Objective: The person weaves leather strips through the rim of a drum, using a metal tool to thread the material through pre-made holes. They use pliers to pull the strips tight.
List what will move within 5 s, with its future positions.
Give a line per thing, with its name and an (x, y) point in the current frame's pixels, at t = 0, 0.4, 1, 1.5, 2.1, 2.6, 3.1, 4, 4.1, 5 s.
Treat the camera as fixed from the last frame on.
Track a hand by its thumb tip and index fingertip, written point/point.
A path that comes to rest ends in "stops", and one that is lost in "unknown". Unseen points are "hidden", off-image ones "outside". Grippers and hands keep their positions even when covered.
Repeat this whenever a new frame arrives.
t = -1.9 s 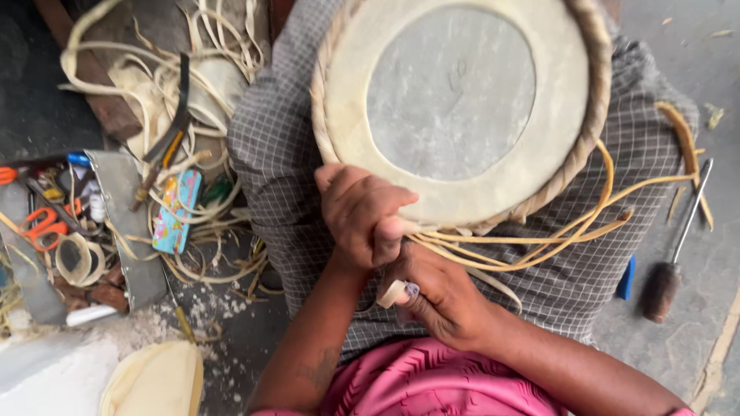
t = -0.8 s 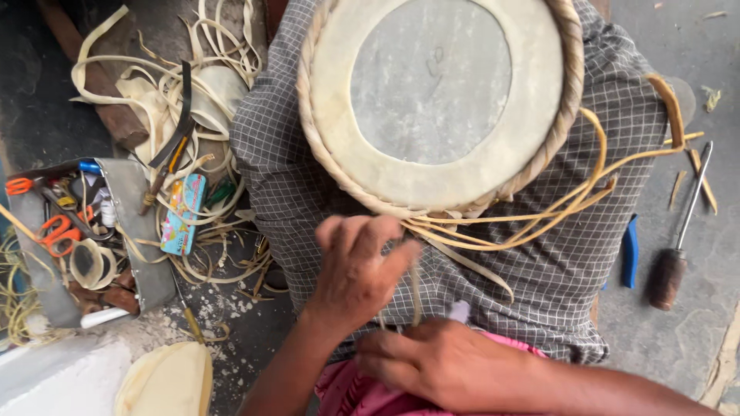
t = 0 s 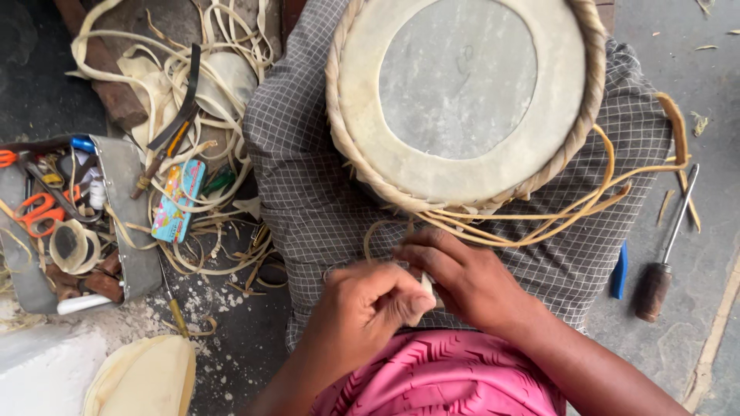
drum with braided rim: (462, 83) (469, 77) (470, 80) (460, 80) (414, 75) (417, 76) (449, 91) (460, 63) (462, 63) (490, 54)
wooden-handled metal awl: (665, 258) (665, 258) (665, 258) (665, 258) (665, 258) (661, 242) (674, 264) (569, 312) (569, 294) (500, 190)
pale leather lacing strip: (425, 283) (467, 296) (437, 296) (456, 283) (407, 293) (423, 265) (349, 247) (462, 152) (435, 140) (423, 104)
bunch of tan rawhide strips: (555, 222) (569, 227) (576, 222) (575, 223) (575, 223) (575, 223) (575, 223) (592, 136) (595, 110) (580, 84)
small lilac cloth rag: hidden hidden (496, 256) (492, 286) (431, 330) (614, 323) stops
left hand: (422, 290)/(413, 290) (472, 189)/(447, 169) (467, 186)/(451, 180) (495, 150)/(446, 152) (407, 235)/(393, 219) (412, 227)/(389, 205) (337, 266)/(334, 251) (482, 156)/(485, 134) (481, 131)/(486, 107) (472, 86)/(454, 65)
right hand: (438, 276)/(411, 242) (449, 288)/(452, 294) (474, 243)/(484, 227) (478, 274)/(462, 275) (449, 337)/(434, 315) (636, 278)/(642, 259) (656, 292)/(670, 294) (600, 360)/(602, 319) (593, 346)/(600, 309) (544, 259)/(525, 216)

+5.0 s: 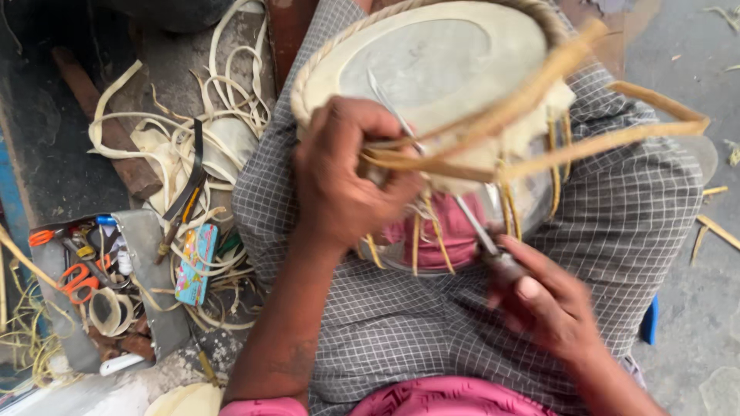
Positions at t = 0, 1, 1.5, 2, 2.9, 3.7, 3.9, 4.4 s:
drum with braided rim: (434, 116) (425, 133) stops
wooden-handled metal awl: (476, 229) (486, 257) stops
pale leather lacing strip: (372, 162) (310, 265) (390, 289) (461, 359) (494, 402) (408, 207) (409, 209) (416, 211)
bunch of tan rawhide strips: (509, 133) (501, 254) stops
left hand: (413, 144)/(389, 130) (402, 256)/(393, 249) (378, 332)/(380, 319) (441, 373)/(434, 355) outside (422, 197)/(409, 191) (423, 201)/(409, 201) (432, 203)/(414, 202)
right hand: (526, 294)/(505, 252) (497, 320)/(504, 285) (419, 313)/(418, 294) (495, 372)/(493, 356) (504, 392)/(538, 337) (469, 175)/(471, 160) (477, 171)/(481, 157) (470, 179)/(472, 167)

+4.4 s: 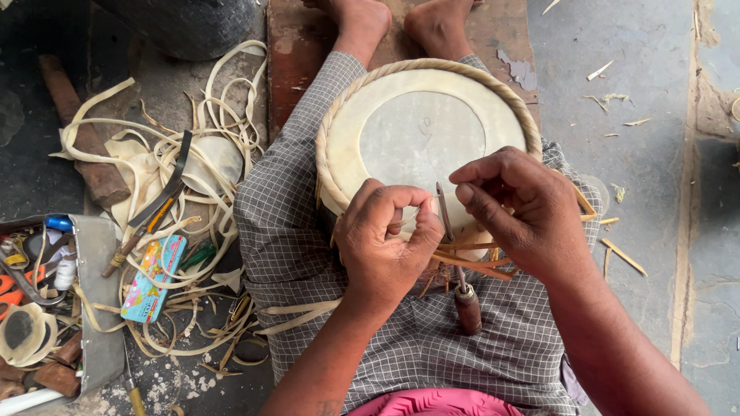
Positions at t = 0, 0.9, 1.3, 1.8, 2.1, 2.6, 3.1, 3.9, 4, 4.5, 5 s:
drum with braided rim: (425, 148) (425, 148) (425, 148) (425, 148) (425, 148) (434, 149) (444, 166) (449, 170) (444, 167) (447, 165) (438, 157)
wooden-handled metal awl: (460, 274) (460, 274) (460, 274) (460, 274) (460, 274) (452, 264) (483, 285) (479, 277) (480, 274) (461, 232) (460, 264)
pale leather lacing strip: (423, 211) (434, 202) (430, 203) (417, 209) (423, 250) (424, 214) (396, 156) (399, 150) (400, 149) (417, 175) (475, 211)
bunch of tan rawhide strips: (480, 261) (480, 261) (480, 261) (480, 261) (480, 261) (518, 218) (507, 147) (493, 131) (490, 131) (498, 150) (542, 216)
left hand: (435, 206)/(423, 202) (437, 199)/(427, 196) (437, 199)/(430, 195) (433, 202)/(428, 197) (431, 288)/(419, 280) (455, 230)/(442, 204) (415, 157)/(403, 144) (428, 158)/(428, 141) (429, 159)/(425, 139) (448, 181)/(431, 157) (506, 241)/(465, 215)
right hand: (464, 191)/(465, 182) (453, 198)/(448, 180) (449, 189)/(445, 189) (452, 183)/(449, 190) (460, 167)/(457, 181) (454, 318)/(472, 274) (503, 359)/(516, 306) (480, 324)/(499, 289) (482, 316)/(503, 285) (471, 305)/(485, 253) (457, 318)/(478, 284)

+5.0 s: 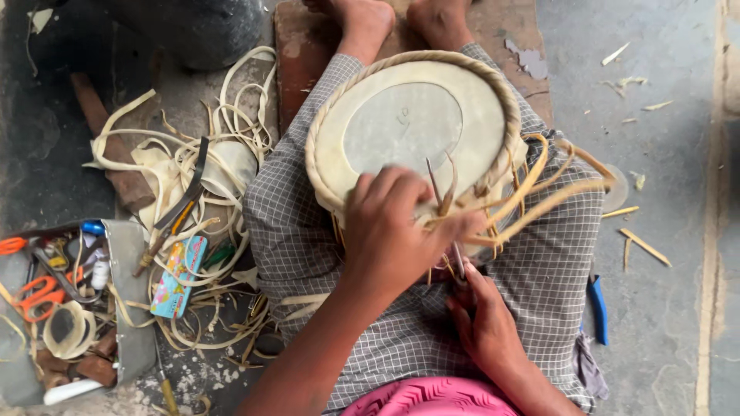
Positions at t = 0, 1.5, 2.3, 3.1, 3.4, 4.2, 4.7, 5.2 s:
pale leather lacing strip: (445, 196) (445, 263) (466, 281) (459, 285) (454, 304) (446, 191) (413, 170) (431, 159)
bunch of tan rawhide strips: (520, 199) (487, 207) stops
left hand: (477, 225)/(436, 201) (423, 255)/(434, 225) (442, 312)/(434, 295) (394, 266)/(382, 266) (385, 338)/(387, 301) (441, 195)/(437, 189) (431, 161)/(429, 156) (437, 163)/(429, 158)
right hand: (454, 305)/(471, 271) (465, 294)/(454, 272) (482, 285)/(529, 232) (552, 306)/(537, 306) (556, 308)/(553, 299) (460, 188)/(489, 170) (471, 159)/(481, 142) (445, 160)/(451, 152)

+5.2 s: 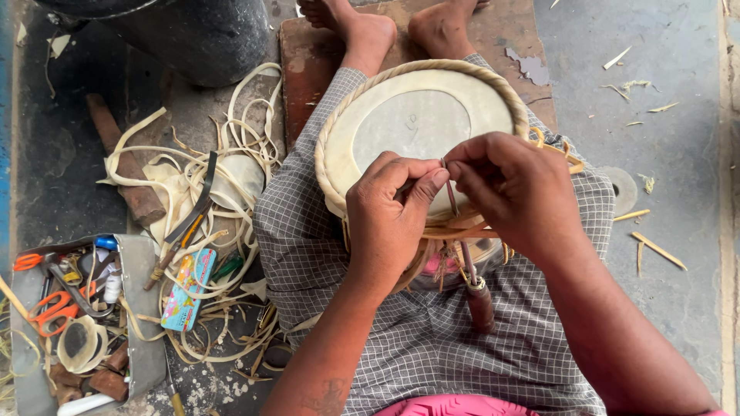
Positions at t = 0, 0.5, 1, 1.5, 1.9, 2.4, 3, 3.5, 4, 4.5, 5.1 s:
drum with braided rim: (422, 148) (422, 148) (423, 164) (438, 164) (433, 166) (438, 168) (429, 163) (417, 162) (400, 164) stops
wooden-handled metal awl: (469, 268) (469, 268) (458, 253) (487, 296) (473, 278) (450, 211) (679, 300) (638, 307) (597, 286) stops
pale leather lacing strip: (439, 168) (421, 227) (418, 197) (400, 153) (393, 144) (418, 191) (395, 163) (356, 237) (424, 288) (365, 283) (406, 292)
bunch of tan rawhide strips: (462, 232) (462, 232) (490, 141) (483, 114) (476, 113) (500, 144) (504, 144) (535, 239) (456, 235) stops
small lilac cloth rag: (612, 379) (612, 379) (612, 379) (612, 379) (612, 379) (612, 379) (612, 379) (591, 366) (548, 230) (379, 235) (436, 313)
left hand: (446, 172)/(437, 167) (422, 253)/(417, 250) (437, 190)/(414, 173) (424, 152)/(395, 144) (416, 148)/(417, 120) (449, 179)/(430, 164) (430, 162)/(407, 154) (424, 266)/(436, 253) (442, 341)/(436, 331) (345, 262)/(332, 252) (397, 274)/(381, 273)
right hand: (454, 169)/(460, 160) (475, 143)/(482, 143) (462, 316)/(476, 263) (535, 365)/(502, 315) (484, 342)/(486, 293) (468, 282)/(472, 236) (645, 338)/(681, 321) (590, 353)/(602, 345) (574, 250)/(570, 229) (396, 263)/(395, 244) (456, 323)/(456, 314)

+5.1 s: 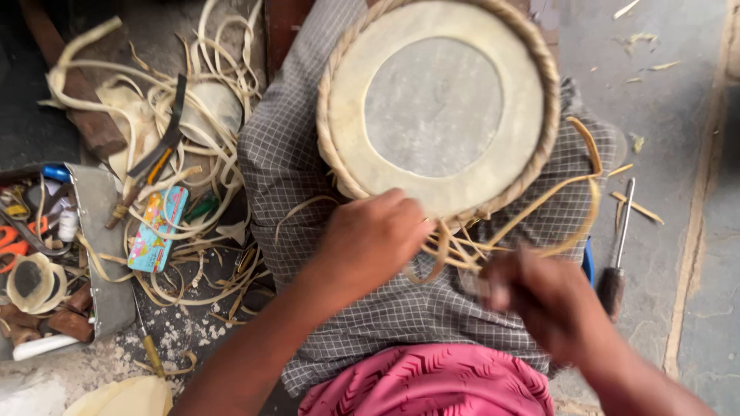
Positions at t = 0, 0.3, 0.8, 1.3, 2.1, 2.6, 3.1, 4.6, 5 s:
drum with braided rim: (437, 112) (437, 112) (460, 104) (458, 109) (468, 109) stops
pale leather lacing strip: (439, 252) (457, 238) (427, 260) (426, 274) (426, 271) (408, 298) (403, 292) (437, 213) (456, 233)
bunch of tan rawhide strips: (538, 225) (538, 225) (538, 225) (551, 260) (534, 251) (534, 251) (534, 251) (534, 251) (541, 223)
small lilac cloth rag: (491, 283) (464, 306) (481, 292) hidden hidden hidden hidden hidden hidden
left hand: (432, 233)/(414, 231) (454, 243)/(437, 223) (445, 225)/(444, 216) (429, 236)/(449, 233) (391, 245)/(389, 231) (408, 225)/(414, 230) (390, 304)/(403, 291) (462, 243)/(465, 215) (437, 267)/(442, 247)
right hand: (491, 286)/(492, 278) (457, 306)/(454, 298) (472, 250)/(464, 237) (453, 248)/(456, 230) (466, 291)/(466, 266) (472, 327)/(472, 282) (554, 300)/(535, 281) (511, 302)/(506, 277) (494, 228)/(518, 209)

